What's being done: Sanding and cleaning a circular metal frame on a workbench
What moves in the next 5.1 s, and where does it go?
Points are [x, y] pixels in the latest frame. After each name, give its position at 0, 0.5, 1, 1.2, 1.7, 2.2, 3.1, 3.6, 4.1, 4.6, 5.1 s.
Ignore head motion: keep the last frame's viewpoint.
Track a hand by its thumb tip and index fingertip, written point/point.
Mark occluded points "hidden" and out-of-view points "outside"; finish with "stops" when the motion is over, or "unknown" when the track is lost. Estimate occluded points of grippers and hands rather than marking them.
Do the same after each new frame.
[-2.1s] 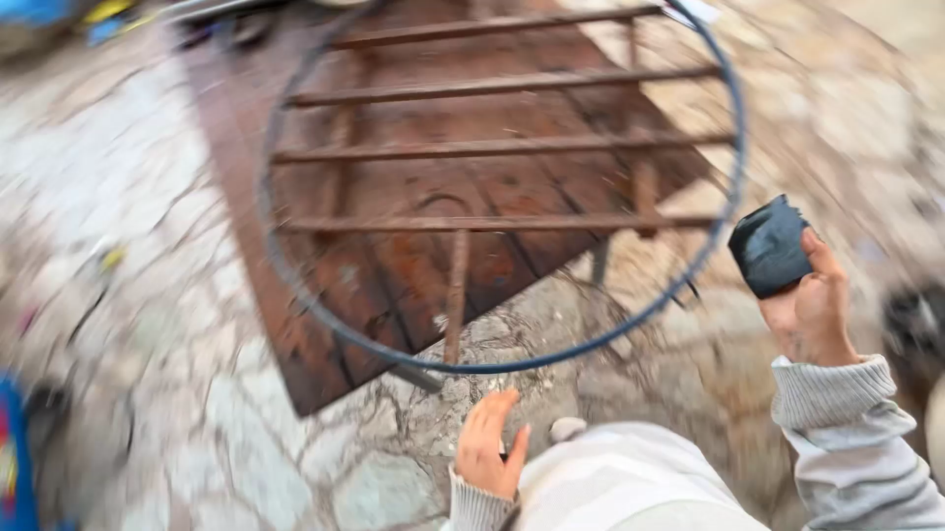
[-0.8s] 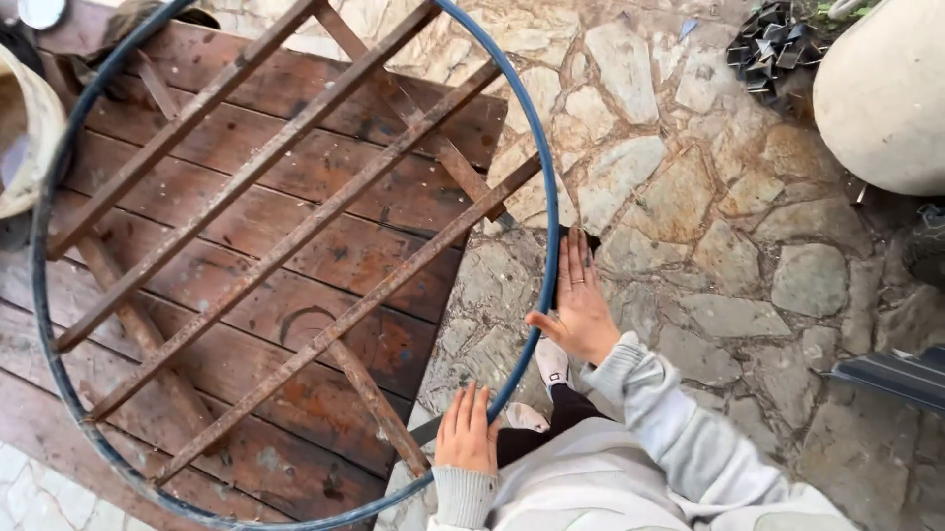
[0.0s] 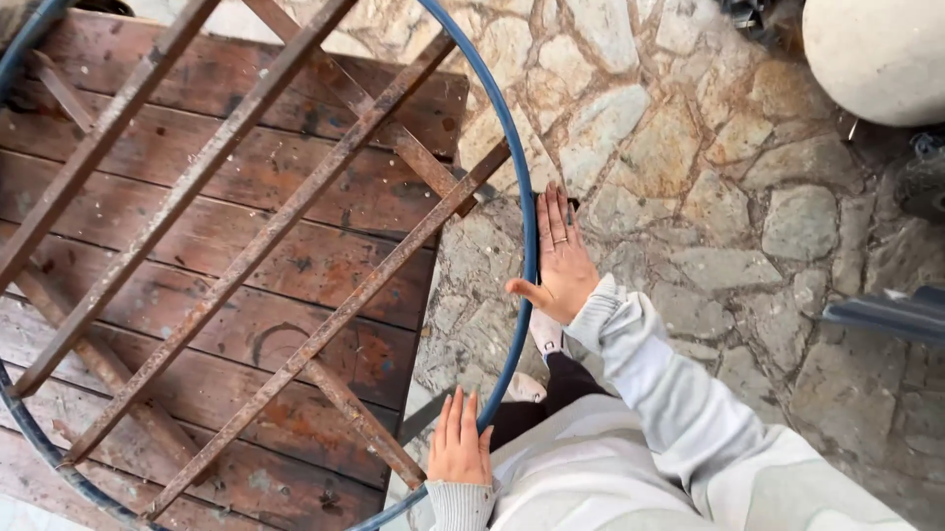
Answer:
dark sandpaper piece: [557, 215] [555, 227] [560, 227] [559, 231] [559, 233] [560, 247] [555, 225] [556, 233] [554, 199] [556, 217] [553, 193]
right hand: [512, 298]/[544, 203] [514, 311]/[541, 211] [529, 318]/[536, 220] [525, 276]/[543, 228] [552, 262]/[540, 214] [555, 279]/[548, 232] [539, 253]/[538, 206] [542, 273]/[541, 213] [541, 242]/[541, 194] [549, 255]/[540, 206] [542, 239]/[539, 191]

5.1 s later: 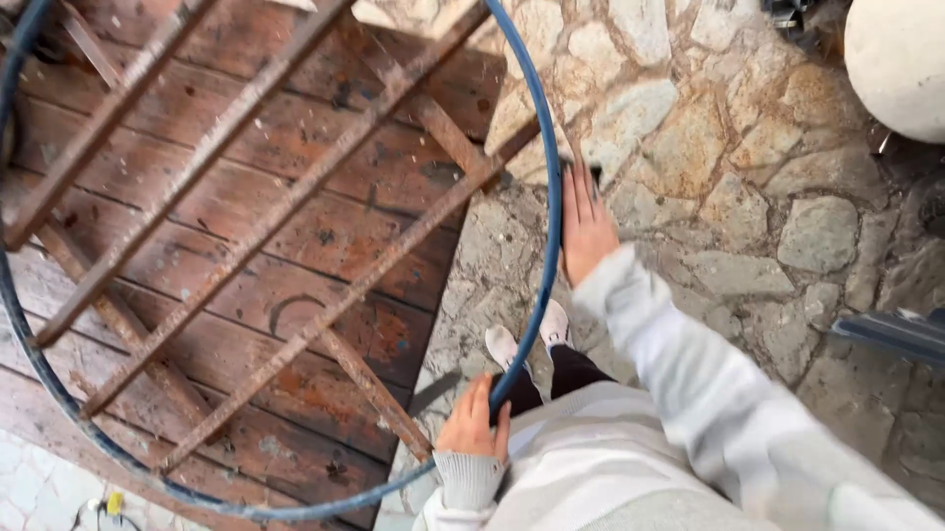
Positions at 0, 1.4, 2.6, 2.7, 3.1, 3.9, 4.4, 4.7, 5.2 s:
dark sandpaper piece: [582, 184] [584, 209] [582, 214] [578, 204] [575, 250] [559, 214] [567, 239] [560, 235] [544, 217]
right hand: [566, 230]/[569, 181] [561, 240]/[571, 195] [555, 250]/[561, 199] [554, 244]/[564, 197] [592, 229]/[585, 232] [595, 193]/[569, 194] [594, 202]/[555, 206] [587, 195]/[557, 204] [585, 188]/[544, 189]

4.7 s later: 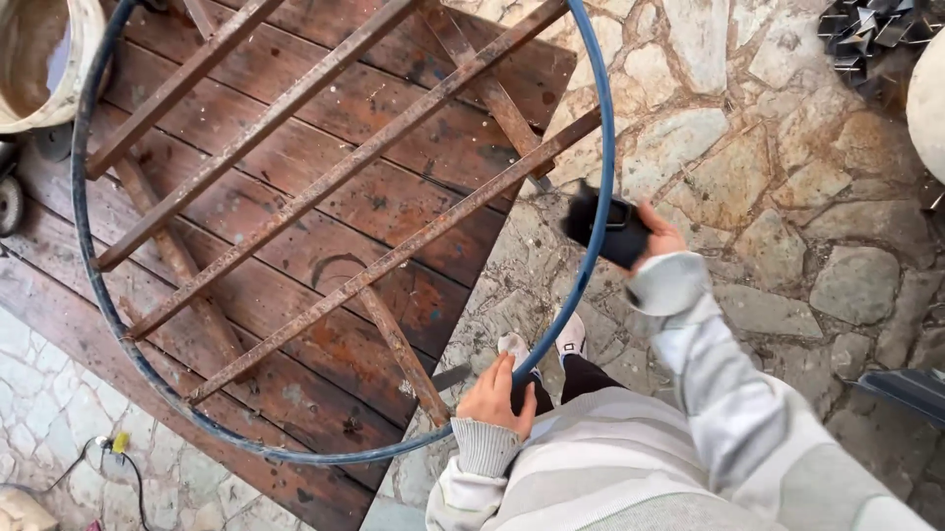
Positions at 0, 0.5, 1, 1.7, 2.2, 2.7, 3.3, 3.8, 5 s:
dark sandpaper piece: [607, 227] [594, 206] [627, 217] [611, 208] [621, 225] [594, 204] [593, 205] [646, 192] [462, 409]
left hand: [530, 383]/[510, 355] [532, 387]/[512, 356] [530, 385]/[511, 354] [533, 386]/[513, 358] [532, 388]/[510, 358] [530, 386]/[512, 359] [529, 385]/[513, 360] [530, 386]/[513, 360] [394, 439]/[372, 418]
right hand: [640, 190]/[608, 196] [641, 182]/[598, 179] [648, 179]/[606, 182] [642, 183]/[603, 190] [649, 186]/[603, 189] [643, 178]/[594, 182] [639, 176]/[598, 184] [653, 249]/[649, 202] [475, 466]/[457, 413]

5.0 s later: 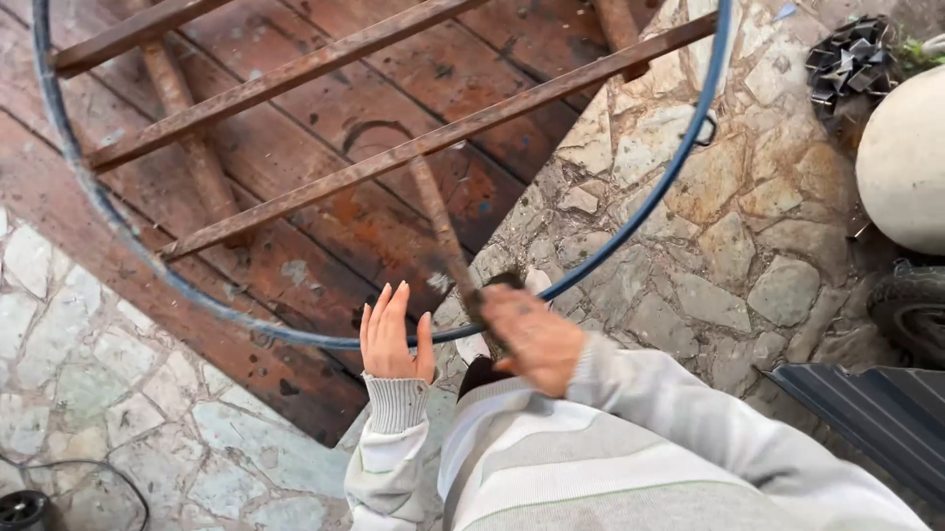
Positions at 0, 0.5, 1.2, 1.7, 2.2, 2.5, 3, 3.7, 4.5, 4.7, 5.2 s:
dark sandpaper piece: [499, 298] [421, 311] [477, 297] [408, 319] [529, 279] [456, 302] [569, 268] [547, 267] [515, 286] [441, 322] [509, 292]
left hand: [425, 315]/[405, 287] [397, 360]/[352, 310] [378, 360]/[328, 305] [373, 365]/[320, 304] [370, 371]/[308, 305] [371, 372]/[306, 304] [369, 372]/[304, 305] [371, 365]/[306, 300] stops
right hand: [501, 358]/[495, 299] [422, 357]/[423, 304] [443, 352]/[460, 299] [404, 356]/[424, 306] [485, 316]/[505, 272] [447, 335]/[459, 292] [492, 296]/[512, 259] [489, 298]/[517, 256] [479, 312]/[502, 279] [449, 333]/[470, 299] [472, 320]/[494, 290]

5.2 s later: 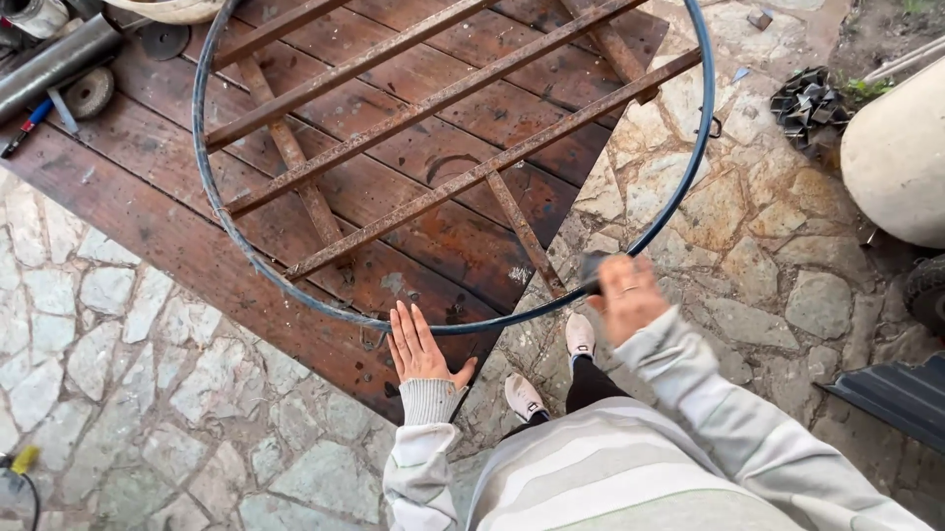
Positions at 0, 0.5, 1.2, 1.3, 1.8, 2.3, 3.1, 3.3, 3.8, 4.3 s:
dark sandpaper piece: [596, 271] [564, 296] [599, 279] [647, 231] [611, 249] [531, 303] [614, 254] [628, 230] [598, 264] [612, 267]
right hand: [566, 304]/[583, 273] [567, 298]/[576, 272] [591, 278]/[600, 257] [615, 253]/[627, 234] [598, 272]/[597, 243] [530, 317]/[523, 311] [622, 265]/[607, 269] [643, 251]/[628, 255] [633, 263]/[612, 272] [645, 258]/[624, 264]

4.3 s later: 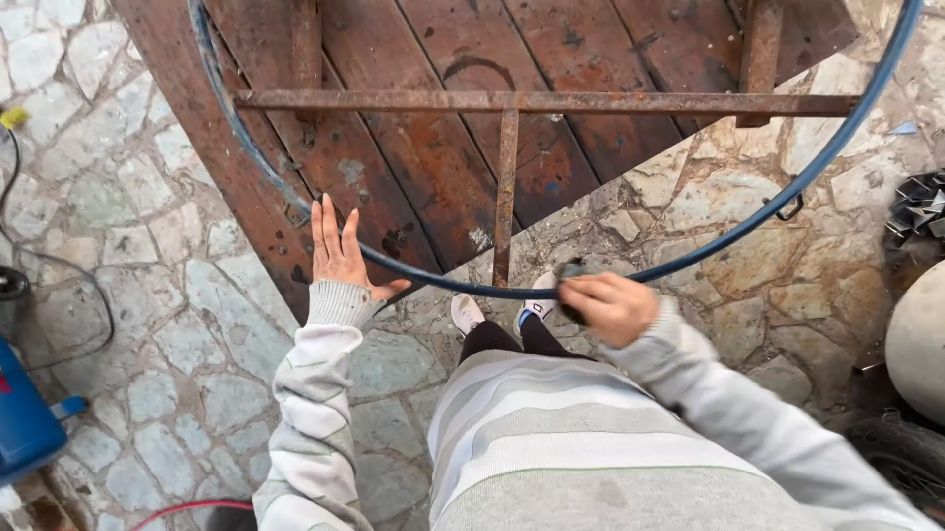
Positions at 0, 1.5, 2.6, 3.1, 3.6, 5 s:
dark sandpaper piece: [570, 289] [411, 290] [434, 284] [429, 280] [400, 242] [599, 286]
left hand: [402, 289]/[354, 209] [349, 289]/[311, 209] [338, 290]/[307, 212] [334, 282]/[313, 213] [334, 278]/[319, 212] [309, 264]/[318, 212]
right hand: [606, 303]/[584, 293] [414, 286]/[402, 277] [402, 328]/[408, 269] [407, 287]/[413, 255] [407, 250]/[416, 238] [510, 283]/[567, 266]

